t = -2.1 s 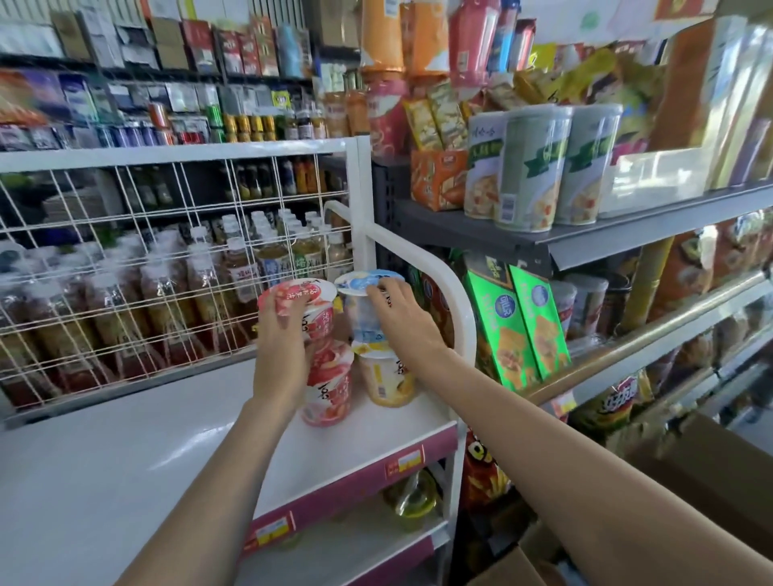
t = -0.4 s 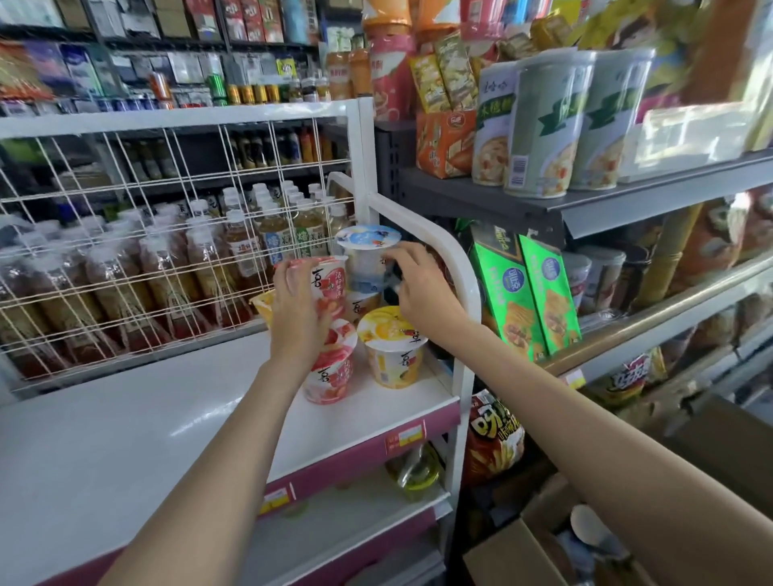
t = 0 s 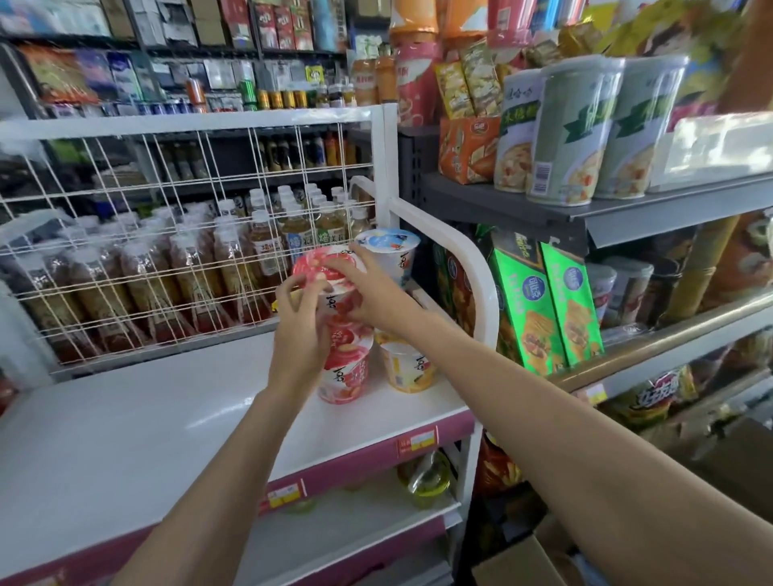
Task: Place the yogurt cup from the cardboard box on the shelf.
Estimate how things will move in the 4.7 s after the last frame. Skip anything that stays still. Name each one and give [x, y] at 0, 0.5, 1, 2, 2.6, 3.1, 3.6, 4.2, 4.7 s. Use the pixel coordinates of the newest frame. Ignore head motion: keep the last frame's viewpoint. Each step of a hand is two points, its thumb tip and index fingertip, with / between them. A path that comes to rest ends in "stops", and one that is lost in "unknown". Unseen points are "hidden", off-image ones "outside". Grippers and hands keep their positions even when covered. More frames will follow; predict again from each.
pink yogurt cup: [332, 280] [298, 275] [301, 278] hidden hidden hidden hidden [306, 284] [306, 284]
tall yellow jelly cup with orange lid: hidden hidden hidden [661, 513] [654, 515] outside outside [556, 492] [218, 439]
blue yogurt cup: hidden hidden hidden [642, 538] [642, 538] [642, 538] [612, 548] [639, 458] [300, 396]
left hand: [323, 303]/[328, 277] [276, 296]/[255, 253] [297, 311]/[294, 291] [640, 541]/[642, 518] [624, 557]/[618, 524] [718, 581]/[678, 545] [658, 581]/[624, 549] [600, 526]/[577, 473] [236, 449]/[190, 419]
right hand: [352, 310]/[323, 262] [318, 278]/[297, 243] [351, 295]/[315, 256] [692, 548]/[698, 537] [636, 521]/[661, 495] outside/[684, 535] [607, 548]/[632, 530] [677, 517]/[656, 435] [312, 452]/[278, 398]

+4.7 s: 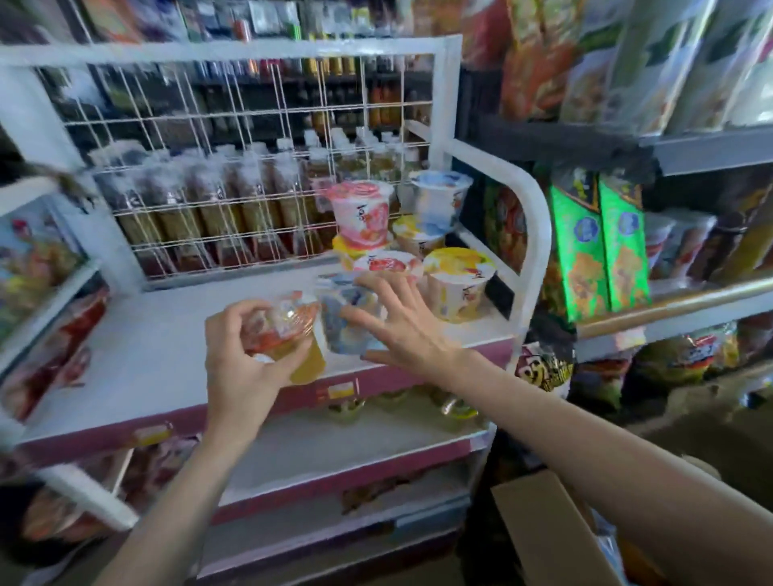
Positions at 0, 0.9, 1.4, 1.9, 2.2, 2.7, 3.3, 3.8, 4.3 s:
tall yellow jelly cup with orange lid: [287, 338] [381, 424] [376, 421] [371, 423] stops
blue yogurt cup: [354, 314] [324, 311] stops
blue yogurt cup: [606, 567] [606, 567] [606, 567] [606, 567] [606, 567] [615, 555] [701, 507] [637, 518] [667, 504]
pink yogurt cup: [692, 562] [692, 562] [692, 562] [692, 562] [692, 562] [692, 562] [692, 562] [678, 566] [745, 501]
left hand: [308, 341]/[277, 306] [391, 445]/[375, 410] [392, 460]/[377, 422] [558, 512]/[557, 478] [596, 498]/[584, 466] [581, 518]/[569, 489] [730, 528]/[661, 473] [658, 528]/[600, 481] [687, 518]/[622, 459]
right hand: [366, 358]/[344, 302] [475, 465]/[469, 463] [509, 477]/[500, 471] [659, 525]/[659, 517] [633, 559]/[623, 525] [601, 549]/[609, 517] [706, 537]/[696, 466] [697, 571]/[680, 563] [763, 532]/[721, 457]

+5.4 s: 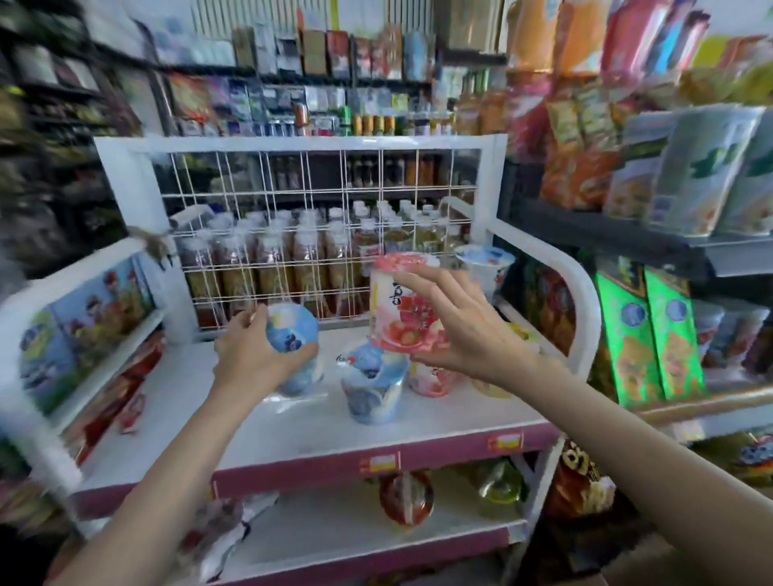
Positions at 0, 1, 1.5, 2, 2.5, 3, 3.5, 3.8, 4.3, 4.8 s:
blue yogurt cup: [291, 347] [307, 305] [342, 292] [335, 284] stops
pink yogurt cup: [405, 304] [341, 334] stops
left hand: [318, 344]/[266, 312] [332, 300]/[291, 268] [359, 279]/[329, 262] [397, 347]/[401, 323] [672, 549]/[685, 522] outside/[739, 582] outside outside outside outside/[733, 573]
right hand: [408, 354]/[394, 272] [370, 293]/[363, 262] [413, 314]/[408, 286] [499, 369]/[493, 339] outside outside outside outside outside outside

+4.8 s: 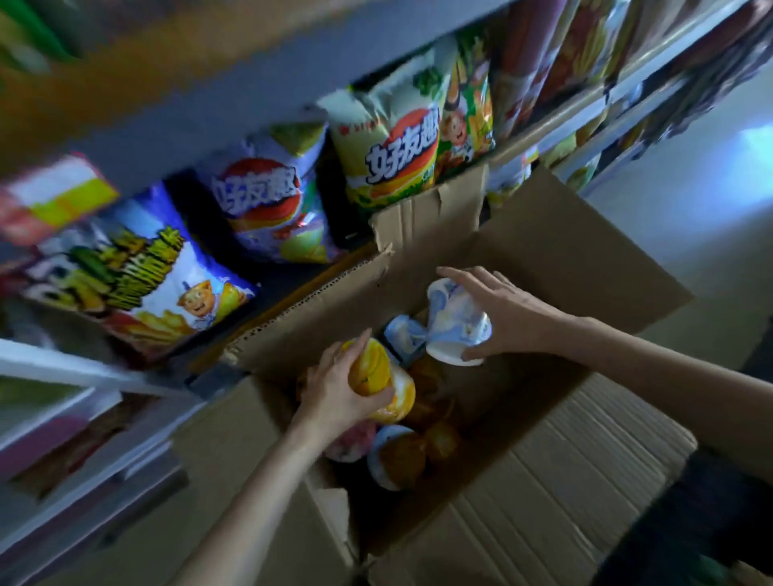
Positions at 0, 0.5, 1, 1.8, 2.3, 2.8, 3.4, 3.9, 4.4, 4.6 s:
small orange fruit jelly cup: [402, 458] [402, 458] [402, 458] [402, 458] [402, 458] [393, 455] [390, 396] [346, 385] [326, 382] [329, 376]
small orange fruit jelly cup: [385, 395] [385, 395] [385, 395] [385, 395] [385, 395] [385, 395] [385, 394] [386, 392] [382, 382] [397, 344]

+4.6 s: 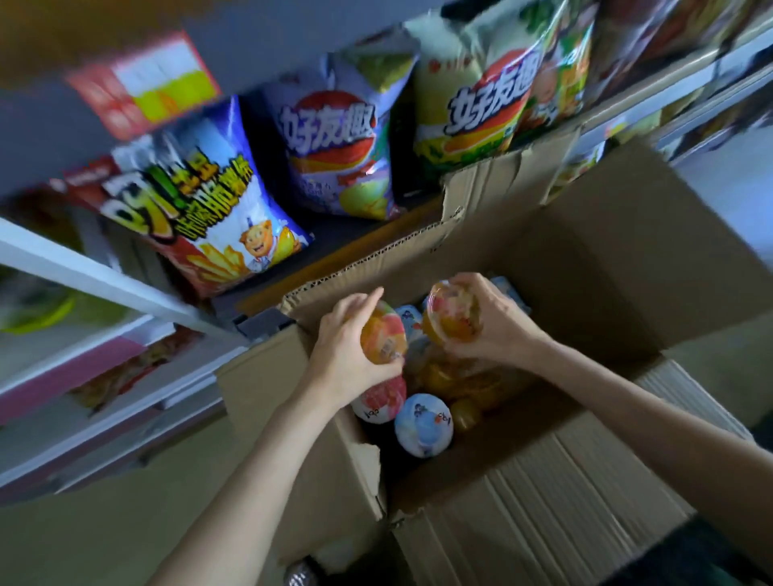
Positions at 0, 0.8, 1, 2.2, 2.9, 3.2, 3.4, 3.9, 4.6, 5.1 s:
blue yogurt cup: [446, 307] [446, 307] [446, 307] [446, 307] [446, 307] [446, 307] [446, 307] [446, 307] [467, 313] [431, 356]
blue yogurt cup: [507, 294] [507, 294] [507, 294] [507, 294] [507, 294] [507, 294] [507, 294] [507, 294] [495, 302] [486, 309]

